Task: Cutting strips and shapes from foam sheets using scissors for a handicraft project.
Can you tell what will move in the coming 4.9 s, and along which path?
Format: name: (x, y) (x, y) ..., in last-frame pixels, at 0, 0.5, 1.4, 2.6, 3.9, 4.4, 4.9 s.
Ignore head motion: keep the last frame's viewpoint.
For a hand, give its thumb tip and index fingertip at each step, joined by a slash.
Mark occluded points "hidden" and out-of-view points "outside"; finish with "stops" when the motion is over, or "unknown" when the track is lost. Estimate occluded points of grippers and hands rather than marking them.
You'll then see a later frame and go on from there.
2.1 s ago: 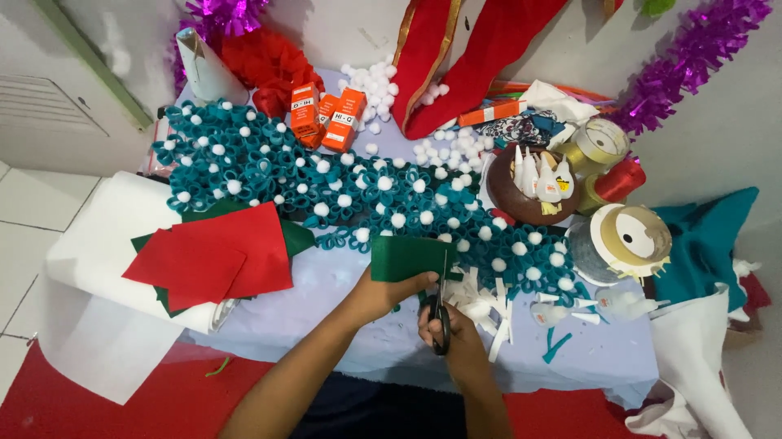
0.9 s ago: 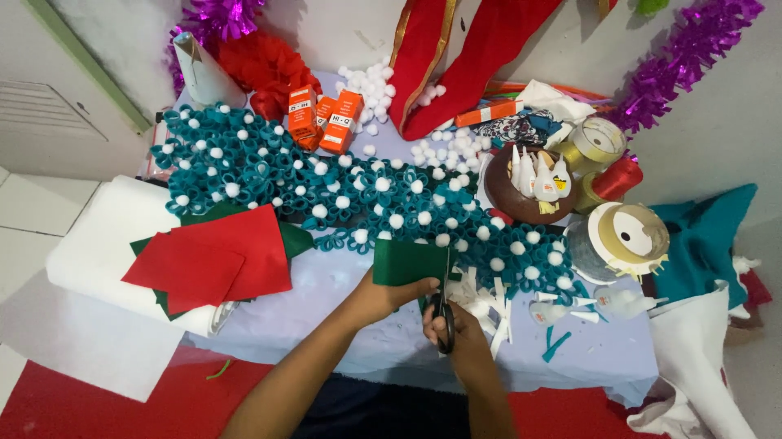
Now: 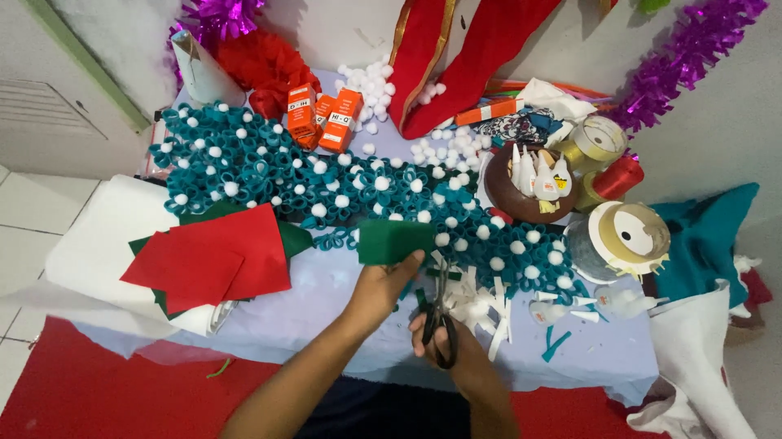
black-handled scissors: (440, 320) (454, 333) (462, 308) (449, 317) stops
folded dark green foam sheet: (396, 241) (412, 263) (399, 250) (415, 250) stops
left hand: (418, 253)/(423, 240) (433, 285)/(433, 279) (408, 257)/(413, 258) (435, 261)/(433, 243) (433, 265)/(429, 244) (433, 264)/(432, 248) (433, 264)/(433, 250)
right hand: (444, 326)/(410, 328) (468, 338)/(423, 351) (488, 298)/(442, 328) (441, 336)/(426, 330) (432, 340)/(426, 336) stops

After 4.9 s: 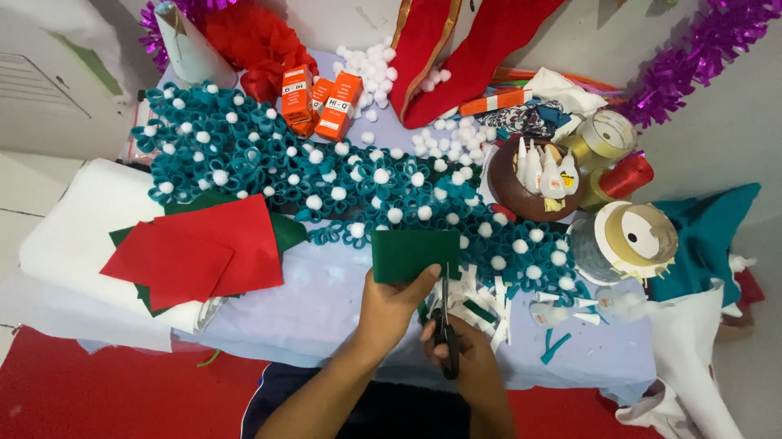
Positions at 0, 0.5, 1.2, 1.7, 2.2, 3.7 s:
black-handled scissors: (445, 324) (442, 320) (451, 321) (450, 319) (449, 323) (463, 316)
folded dark green foam sheet: (414, 255) (411, 250) (422, 259) (423, 259) (424, 259) (430, 266)
left hand: (435, 267)/(435, 251) (433, 262)/(433, 243) (444, 274)/(443, 264) (443, 274)/(444, 259) (444, 274)/(444, 260) (452, 284)/(448, 261)
right hand: (434, 344)/(423, 337) (428, 335)/(424, 338) (440, 335)/(427, 330) (434, 334)/(428, 334) (435, 336)/(427, 335) (449, 326)/(441, 329)

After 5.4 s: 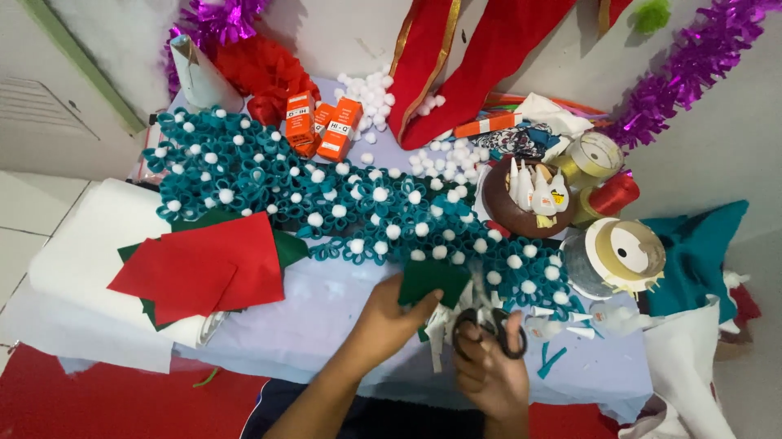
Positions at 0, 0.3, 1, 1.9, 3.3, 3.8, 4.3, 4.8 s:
black-handled scissors: (486, 320) (445, 353) (445, 348) (442, 348) (448, 343) (446, 338) (451, 336) (452, 335)
folded dark green foam sheet: (434, 282) (412, 269) (422, 279) (421, 278) (425, 281) (423, 280) (430, 285) (430, 287)
left hand: (437, 291)/(434, 291) (425, 278)/(425, 269) (434, 290)/(431, 288) (433, 288)/(434, 279) (437, 293)/(436, 290) (436, 292)/(438, 285) (441, 301)/(431, 306) (443, 302)/(437, 303)
right hand: (521, 317)/(473, 338) (456, 360)/(417, 350) (443, 354)/(421, 353) (441, 353)/(422, 357) (442, 355)/(428, 349) (434, 349)/(427, 351) (444, 344)/(430, 342) (441, 342)/(432, 342)

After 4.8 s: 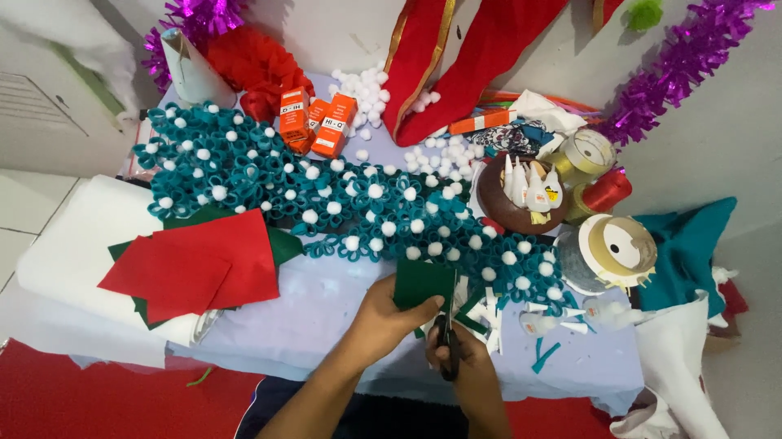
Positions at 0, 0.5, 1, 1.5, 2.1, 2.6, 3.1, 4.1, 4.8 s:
black-handled scissors: (447, 332) (447, 336) (455, 336) (452, 338) (455, 335) (432, 350) (434, 346) (438, 342) (440, 340)
folded dark green foam sheet: (425, 284) (425, 284) (428, 289) (428, 290) (426, 283) (415, 268) (418, 270) (416, 270) (424, 279)
left hand: (438, 299)/(433, 300) (439, 298)/(434, 298) (443, 305)/(435, 308) (441, 305)/(437, 304) (436, 292)/(438, 294) (426, 281)/(426, 262) (431, 283)/(415, 254) (426, 282)/(414, 255) (433, 292)/(421, 260)
right hand: (436, 339)/(428, 339) (445, 346)/(427, 347) (451, 346)/(432, 330) (451, 342)/(432, 351) (460, 341)/(428, 350) (421, 364)/(410, 355) (424, 356)/(412, 354) (428, 351)/(420, 354) (433, 349)/(421, 352)

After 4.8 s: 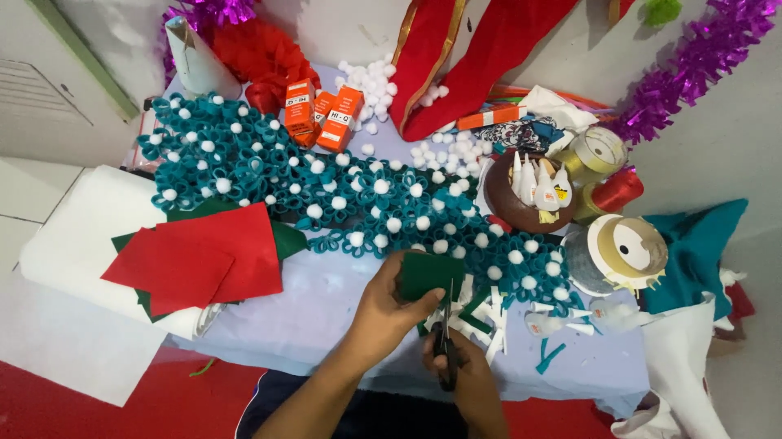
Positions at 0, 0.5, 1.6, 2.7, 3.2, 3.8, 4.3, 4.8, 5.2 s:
black-handled scissors: (445, 339) (444, 340) (452, 338) (453, 355) (465, 333) (457, 340) (450, 341) (460, 331) (475, 339)
folded dark green foam sheet: (430, 277) (430, 278) (439, 289) (440, 293) (426, 271) (430, 274) (441, 283) (443, 288) (443, 291)
left hand: (439, 291)/(427, 258) (441, 292)/(429, 261) (448, 303)/(439, 270) (443, 306)/(447, 285) (434, 281)/(434, 267) (436, 282)/(429, 258) (446, 291)/(448, 269) (446, 296)/(445, 281) (444, 300)/(441, 277)
right hand: (438, 348)/(425, 351) (433, 347)/(423, 349) (446, 347)/(430, 340) (465, 357)/(424, 359) (495, 329)/(438, 340) (478, 337)/(422, 353) (473, 339)/(414, 356) (477, 330)/(433, 334) (495, 345)/(441, 339)

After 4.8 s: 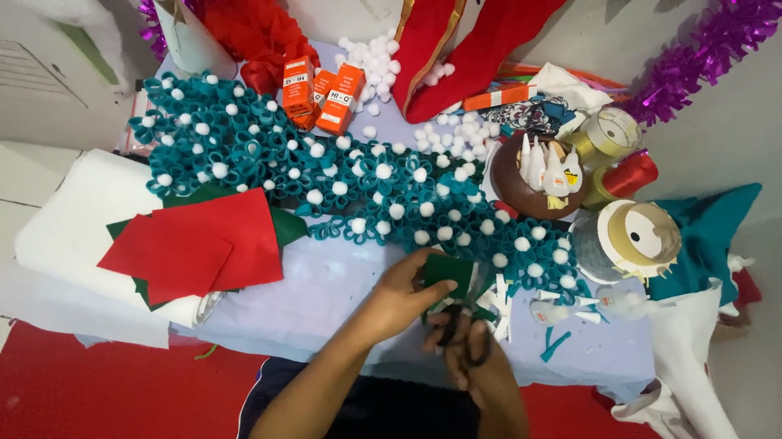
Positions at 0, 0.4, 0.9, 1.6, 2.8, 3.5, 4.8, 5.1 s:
black-handled scissors: (464, 317) (479, 326) (445, 340) (447, 339) (451, 335) (446, 337) (447, 332) (448, 330)
folded dark green foam sheet: (447, 274) (447, 278) (435, 262) (435, 267) (436, 265) (435, 263) (438, 272) (440, 271)
left hand: (451, 282)/(450, 267) (449, 287)/(445, 263) (440, 273)/(429, 249) (442, 279)/(432, 253) (442, 277)/(431, 250) (441, 274)/(429, 250) (443, 285)/(432, 259) (445, 281)/(431, 269)
right hand: (482, 317)/(436, 320) (500, 333)/(445, 326) (441, 356)/(419, 349) (441, 356)/(424, 348) (439, 345)/(431, 348) (447, 353)/(429, 356) (438, 348)/(428, 340) (438, 342)/(429, 343)

